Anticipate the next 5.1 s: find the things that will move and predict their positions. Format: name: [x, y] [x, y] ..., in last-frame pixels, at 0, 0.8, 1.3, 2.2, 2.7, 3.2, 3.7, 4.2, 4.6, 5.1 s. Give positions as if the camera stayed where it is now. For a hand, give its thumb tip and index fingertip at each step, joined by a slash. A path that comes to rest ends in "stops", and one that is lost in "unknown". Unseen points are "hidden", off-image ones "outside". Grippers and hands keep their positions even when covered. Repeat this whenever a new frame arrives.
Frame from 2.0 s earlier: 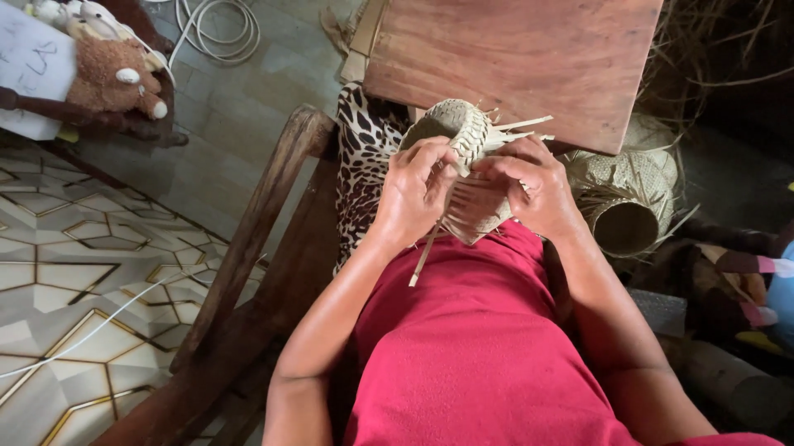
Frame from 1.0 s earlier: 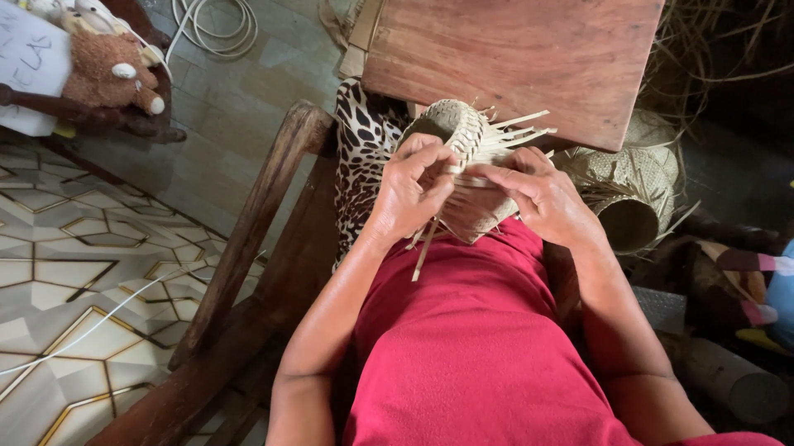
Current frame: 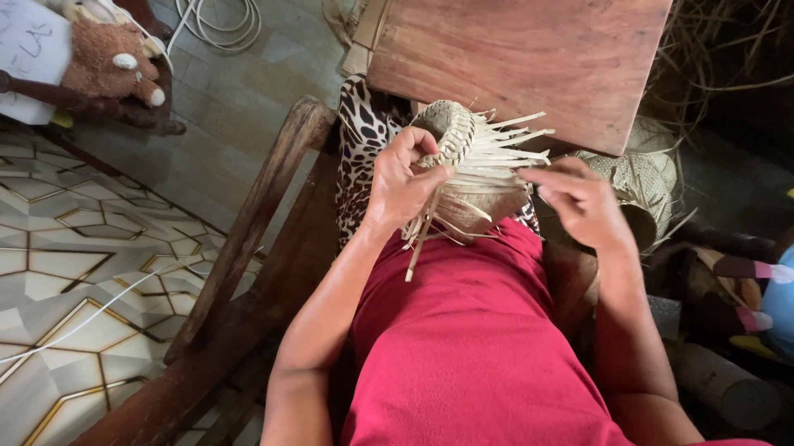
small unfinished woven straw basket with loose strips: [462, 171] [469, 172] [481, 175] [475, 176] [464, 177] stops
left hand: [447, 166]/[431, 150] [468, 158]/[469, 148] [473, 189]/[494, 159] [454, 156]/[498, 134] [408, 139]/[406, 142] [445, 153]/[453, 145] [447, 153]/[453, 148] [439, 151]/[444, 145] [440, 151]/[446, 146] [442, 157]/[448, 152]
right hand: [542, 187]/[526, 173] [510, 176]/[499, 181] [504, 172]/[509, 161] [493, 177]/[496, 159] [485, 177]/[492, 162] [479, 182]/[486, 175] stops

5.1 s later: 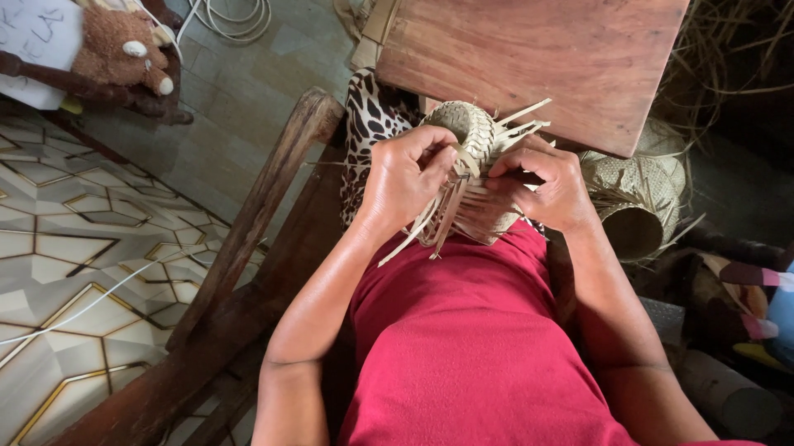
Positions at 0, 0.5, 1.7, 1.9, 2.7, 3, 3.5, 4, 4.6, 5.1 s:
small unfinished woven straw basket with loose strips: [473, 173] [473, 174] [455, 170] stops
left hand: [450, 151]/[457, 146] [443, 148]/[448, 141] [445, 143]/[444, 144] [441, 146]/[442, 146] [446, 152]/[448, 149] [445, 149]/[447, 151] [453, 151]/[449, 157] [449, 153]/[443, 155] [444, 151]/[444, 154] [448, 158]/[447, 161]

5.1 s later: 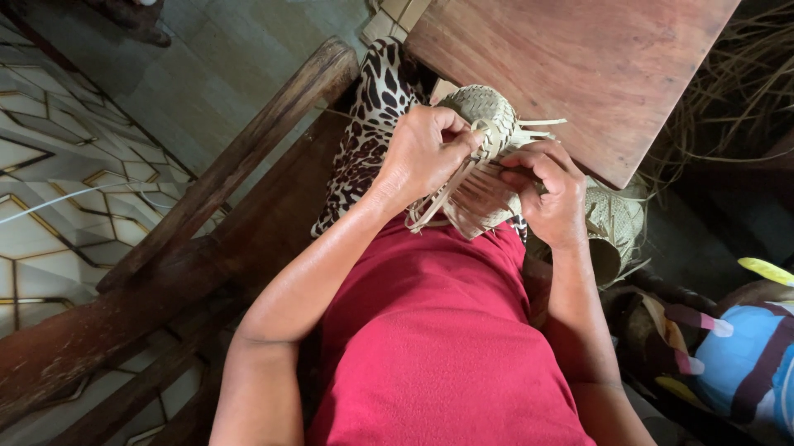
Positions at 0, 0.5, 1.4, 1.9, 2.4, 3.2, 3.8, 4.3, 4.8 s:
left hand: [478, 141]/[475, 145] [473, 145]/[469, 137] [473, 113]/[471, 103] [479, 104]/[454, 106] [480, 112]/[466, 115] [474, 120]/[465, 111] [471, 118]/[469, 112] [475, 115]/[467, 113] [475, 123]/[468, 121]
right hand: [504, 164]/[505, 161] [505, 163]/[508, 158] [510, 137]/[513, 132] stops

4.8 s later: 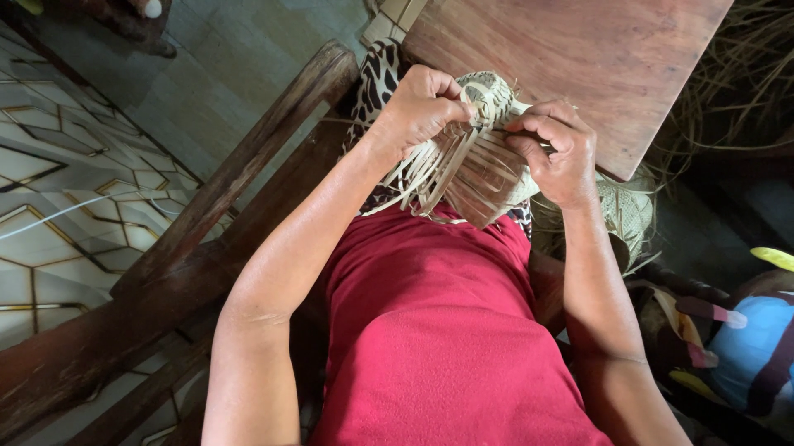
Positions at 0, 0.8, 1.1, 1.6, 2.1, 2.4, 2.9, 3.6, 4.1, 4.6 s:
small unfinished woven straw basket with loose strips: [479, 150] [479, 153] [477, 154] [470, 153] [470, 151] [481, 152] [484, 154] [496, 171] [501, 171] [492, 170]
left hand: [474, 119]/[466, 118] [494, 155]/[487, 131] [475, 138]/[477, 132] [452, 143]/[451, 121] [460, 141]/[453, 113] [478, 140]/[484, 121] [491, 133]/[495, 121] [493, 171]/[517, 126] [503, 139]/[497, 136] [511, 125]/[485, 123]
right hand: [510, 131]/[510, 131] [502, 139]/[504, 136] [507, 147]/[498, 142] [568, 172]/[552, 156] [620, 158]/[623, 155] [518, 158]/[507, 151] [536, 161]/[517, 164] [524, 158]/[531, 140] [515, 158]/[515, 148] [513, 158]/[536, 148]

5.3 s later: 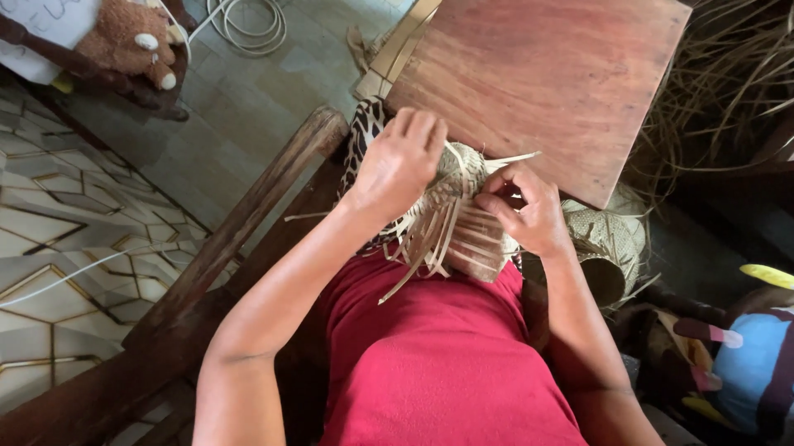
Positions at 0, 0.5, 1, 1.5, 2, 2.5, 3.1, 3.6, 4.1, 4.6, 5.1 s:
small unfinished woven straw basket with loose strips: [462, 208] [461, 204] [462, 202] [460, 199] [451, 181] [449, 184] [453, 185] [452, 184] [448, 184] [444, 195] [445, 199]
left hand: [426, 138]/[436, 130] [475, 178]/[470, 169] [470, 186]/[468, 180] [469, 212]/[469, 213] [464, 193]/[454, 211] [471, 200]/[466, 211] [477, 200]/[473, 212] [469, 201]/[464, 213] [450, 187]/[443, 202] [417, 157]/[418, 162] [431, 163]/[426, 172]
right hand: [479, 194]/[492, 188] [483, 201]/[476, 203] [479, 202]/[493, 206] [475, 214]/[488, 220] [513, 200]/[508, 191] [477, 199]/[473, 190] [520, 208]/[498, 191] [478, 207]/[480, 207] [489, 156]/[491, 152] [464, 171]/[458, 163] [464, 178]/[465, 176]

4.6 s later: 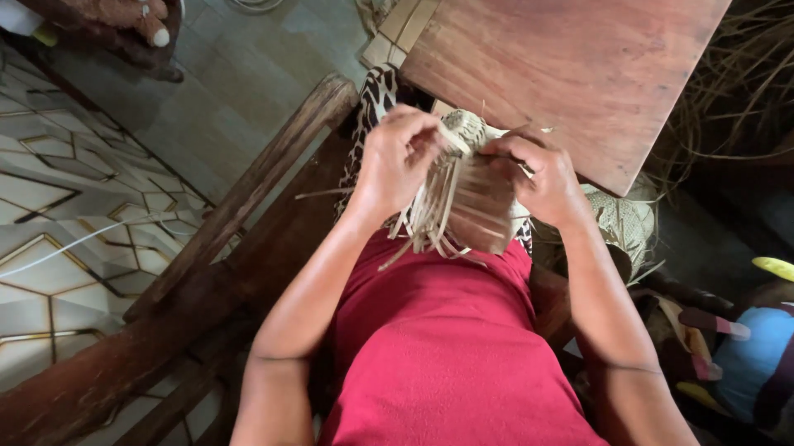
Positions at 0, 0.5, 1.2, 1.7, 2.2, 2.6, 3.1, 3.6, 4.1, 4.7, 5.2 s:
left hand: [441, 139]/[442, 144] [455, 146]/[449, 154] [455, 161]/[449, 165] [458, 155]/[451, 159] [457, 158]/[452, 164] [445, 154]/[442, 157] [441, 162]/[439, 160] [445, 161]/[437, 161] [452, 165]/[449, 159] [446, 166]/[448, 158] [438, 159]/[442, 154]
right hand: [488, 155]/[483, 147] [487, 163]/[488, 161] [486, 168]/[489, 164] [490, 164]/[491, 164] [486, 166]/[487, 168] [489, 164]/[489, 166] [500, 162]/[495, 168] [503, 164]/[489, 165] [505, 165]/[488, 161] [505, 167]/[491, 163] [490, 161]/[482, 160]

